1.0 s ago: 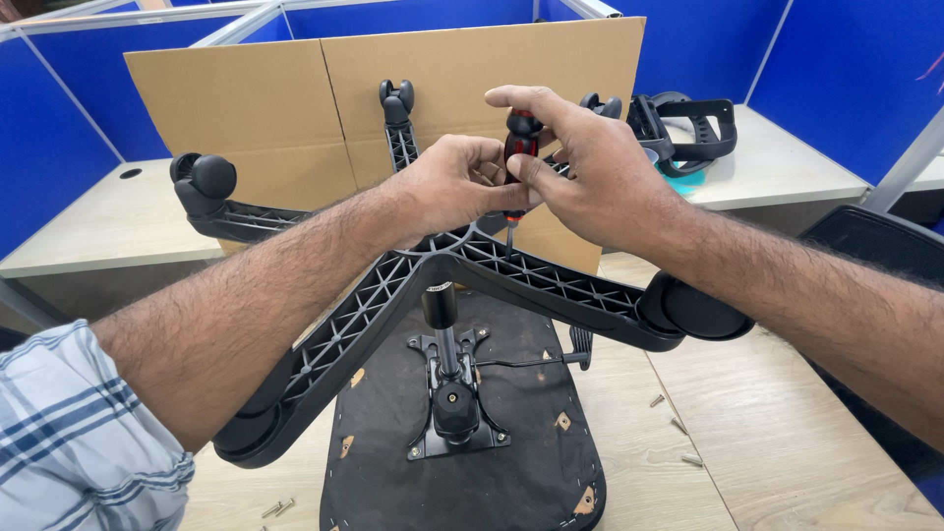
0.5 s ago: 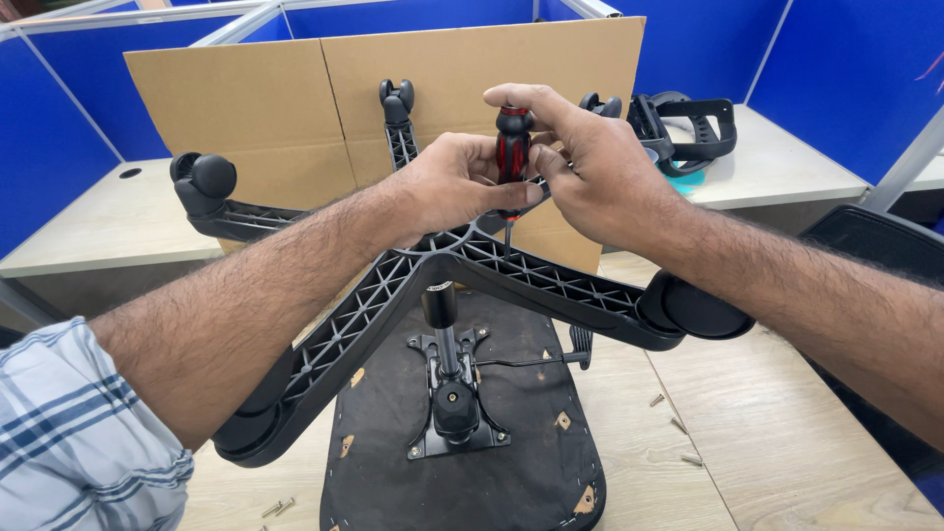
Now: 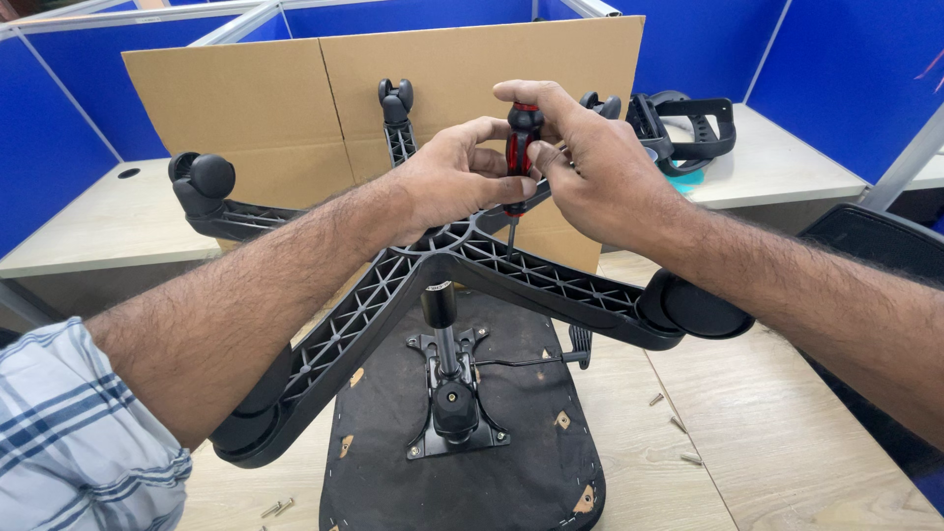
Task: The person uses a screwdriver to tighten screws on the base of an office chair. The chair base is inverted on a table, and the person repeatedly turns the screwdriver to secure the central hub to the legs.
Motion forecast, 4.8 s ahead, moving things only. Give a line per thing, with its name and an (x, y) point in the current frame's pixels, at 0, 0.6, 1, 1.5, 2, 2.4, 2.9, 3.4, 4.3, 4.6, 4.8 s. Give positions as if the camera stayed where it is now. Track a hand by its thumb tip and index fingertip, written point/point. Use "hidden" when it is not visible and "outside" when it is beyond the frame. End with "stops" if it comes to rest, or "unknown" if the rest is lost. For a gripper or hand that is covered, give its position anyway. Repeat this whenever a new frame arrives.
left hand: (533, 184)/(520, 132) (532, 200)/(529, 166) (523, 198)/(518, 184) (512, 201)/(525, 173) (519, 202)/(521, 179) (521, 200)/(515, 185) (521, 195)/(521, 169) (515, 204)/(532, 168) (525, 204)/(511, 186) (526, 190)/(539, 162) (520, 203)/(506, 166)
right hand: (539, 147)/(506, 91) (530, 153)/(499, 96) (529, 156)/(495, 90) (531, 157)/(508, 92) (533, 155)/(497, 92) (506, 164)/(491, 96) (550, 154)/(511, 98) (536, 151)/(506, 84) (512, 160)/(491, 96) (540, 155)/(502, 77) (512, 162)/(494, 93)

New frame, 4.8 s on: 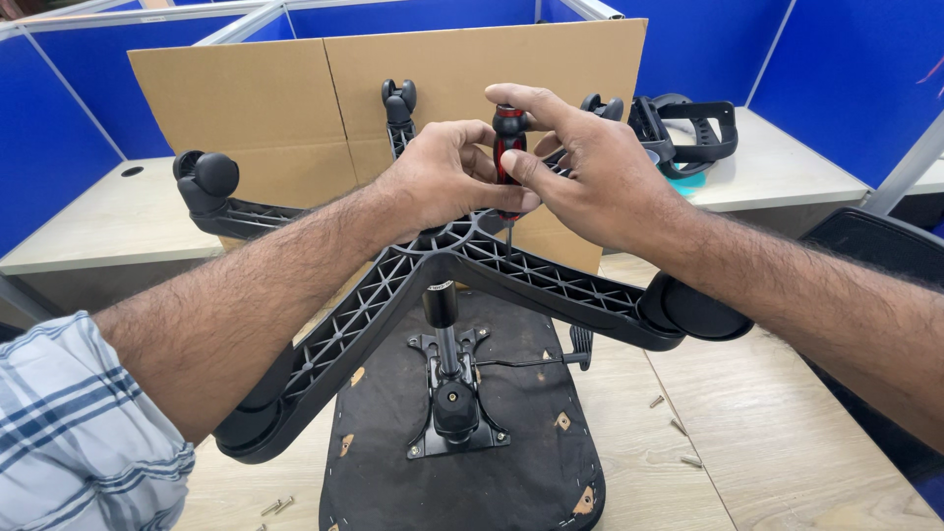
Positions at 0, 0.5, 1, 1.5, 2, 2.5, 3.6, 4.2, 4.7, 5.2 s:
left hand: (523, 203)/(509, 166) (521, 196)/(519, 139) (526, 209)/(533, 154) (529, 201)/(511, 189) (526, 194)/(526, 168) (522, 196)/(535, 154) (528, 195)/(533, 161) (524, 199)/(530, 129) (529, 199)/(518, 145) (526, 197)/(503, 139)
right hand: (515, 162)/(497, 94) (539, 157)/(504, 88) (528, 166)/(517, 100) (508, 164)/(494, 95) (539, 154)/(507, 85) (536, 153)/(508, 87) (526, 165)/(501, 96) (526, 161)/(498, 97) (517, 165)/(497, 101) (519, 167)/(503, 108)

